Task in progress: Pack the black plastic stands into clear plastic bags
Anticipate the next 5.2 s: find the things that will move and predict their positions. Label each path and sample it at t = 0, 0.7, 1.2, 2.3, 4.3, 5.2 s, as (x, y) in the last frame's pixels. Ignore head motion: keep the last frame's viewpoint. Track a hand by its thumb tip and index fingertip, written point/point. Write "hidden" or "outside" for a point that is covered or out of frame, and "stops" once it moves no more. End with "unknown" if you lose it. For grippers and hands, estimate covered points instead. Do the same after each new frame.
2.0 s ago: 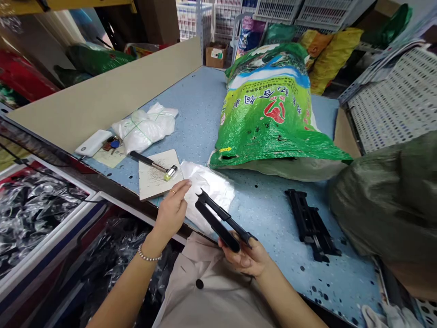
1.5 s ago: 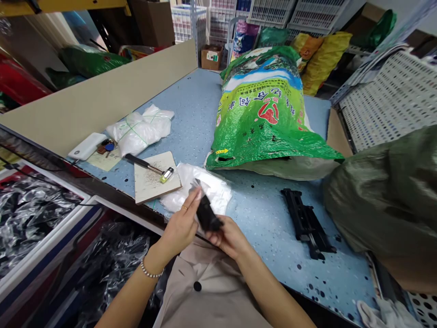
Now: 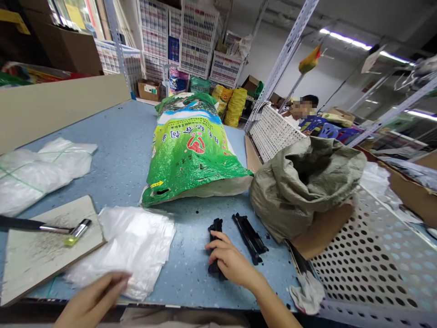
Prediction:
black plastic stand: (216, 248) (209, 242) (189, 235) (161, 248) hidden hidden
black plastic stand: (250, 238) (250, 238) (250, 238) (250, 238) (248, 236) (158, 225)
left hand: (126, 279)/(131, 277) (151, 242)/(147, 240) (136, 235)/(128, 243) (124, 246)/(129, 240) outside (140, 238)/(135, 244)
right hand: (221, 262)/(207, 268) (213, 259)/(216, 241) (191, 250)/(187, 244) (172, 262)/(171, 240) (258, 245)/(257, 241) (167, 238)/(160, 239)

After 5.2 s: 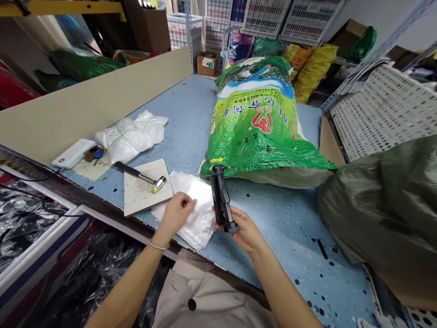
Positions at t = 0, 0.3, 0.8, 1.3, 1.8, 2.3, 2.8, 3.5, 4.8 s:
black plastic stand: (222, 200) (226, 202) (206, 193) (214, 194) (206, 192) (203, 193) (203, 193) (203, 217) hidden
left hand: (199, 204)/(194, 207) (200, 205)/(195, 210) (199, 206)/(191, 207) (196, 201)/(194, 204) (192, 201)/(191, 203) (189, 201)/(188, 205) (179, 204)/(187, 202) (178, 205)/(187, 187) unknown
right hand: (224, 212)/(217, 210) (227, 215)/(221, 214) (208, 207)/(204, 205) (216, 208)/(212, 205) (210, 204)/(207, 202) (204, 206)/(202, 207) (206, 205)/(204, 207) (212, 228)/(206, 234) (222, 230)/(217, 225)

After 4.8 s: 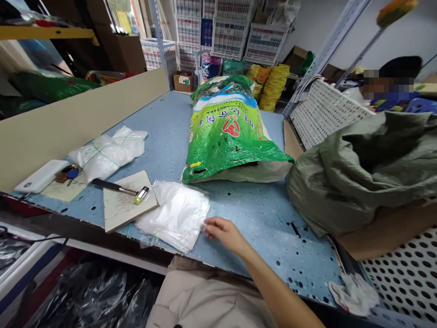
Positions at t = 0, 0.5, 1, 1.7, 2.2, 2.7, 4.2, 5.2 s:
black plastic stand: hidden hidden (242, 212) outside hidden hidden hidden hidden
black plastic stand: hidden hidden hidden hidden hidden hidden (236, 197) (251, 215)
right hand: (207, 228)/(202, 225) (243, 164)/(242, 155) (245, 220)/(239, 220) (400, 159)/outside (235, 180)/(229, 180) (245, 186)/(240, 180) (232, 225)/(233, 230) (260, 193)/(255, 184)

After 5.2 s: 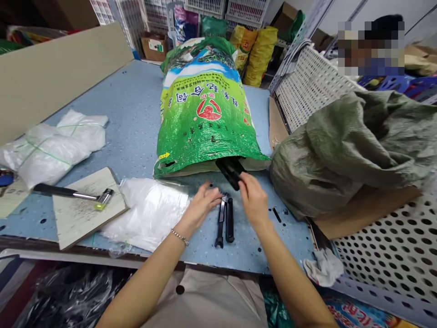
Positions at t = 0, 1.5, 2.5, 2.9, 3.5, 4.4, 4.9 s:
black plastic stand: (231, 171) (201, 221) (198, 222) (200, 225) (195, 217) (222, 230) (222, 230)
black plastic stand: hidden (234, 169) (234, 169) (234, 169) (234, 169) (213, 199) (202, 210)
left hand: (218, 189)/(215, 183) (212, 211)/(213, 191) (207, 212)/(200, 189) (208, 212)/(206, 194) (203, 202)/(202, 189) (212, 193)/(208, 178) (207, 192)/(207, 181)
right hand: (241, 185)/(236, 176) (215, 205)/(221, 206) (211, 197)/(208, 213) (207, 202)/(213, 209) (209, 207)/(217, 210) (230, 197)/(225, 194) (216, 210)/(219, 216)

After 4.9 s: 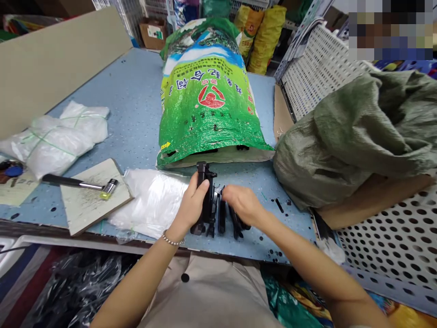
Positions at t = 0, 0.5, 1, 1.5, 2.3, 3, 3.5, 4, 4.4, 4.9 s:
black plastic stand: (204, 197) (211, 211) (216, 214) (223, 220) stops
black plastic stand: hidden hidden (216, 197) (204, 201) (218, 198) stops
black plastic stand: hidden hidden hidden hidden hidden (202, 206) (196, 213) (203, 200) (192, 198) (159, 187)
clear plastic bag: hidden hidden hidden hidden hidden hidden hidden hidden (162, 202) (150, 208)
left hand: (209, 181)/(209, 170) (210, 199)/(203, 191) (221, 181)/(221, 179) (211, 187)/(211, 187) (208, 203)/(207, 191) (206, 194)/(205, 180) (199, 194)/(200, 188) (191, 191)/(193, 181) (164, 201)/(161, 206) (150, 200)/(146, 204)
right hand: (219, 198)/(222, 204) (233, 142)/(233, 141) (225, 217)/(219, 199) (214, 199)/(215, 206) (211, 149)/(209, 144) (212, 185)/(214, 188) (236, 209)/(237, 206) (210, 220)/(211, 200) (194, 214)/(193, 212) (168, 198)/(167, 197)

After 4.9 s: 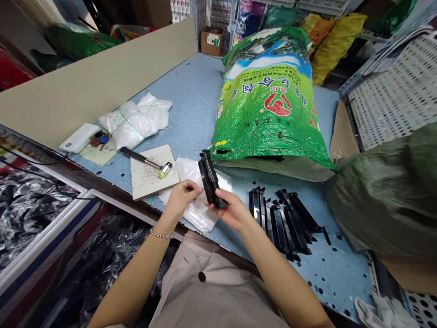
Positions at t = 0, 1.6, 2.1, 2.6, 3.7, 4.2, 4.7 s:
black plastic stand: (275, 226) (275, 226) (275, 226) (275, 226) (275, 226) (260, 226) (240, 196)
black plastic stand: (258, 210) (255, 215) (241, 196) (215, 183) hidden hidden hidden
right hand: (218, 192)/(215, 191) (262, 202)/(245, 198) (252, 204)/(245, 196) (219, 196)/(211, 195) (256, 230)/(255, 230) (271, 234)/(271, 231) (239, 207)/(230, 206)

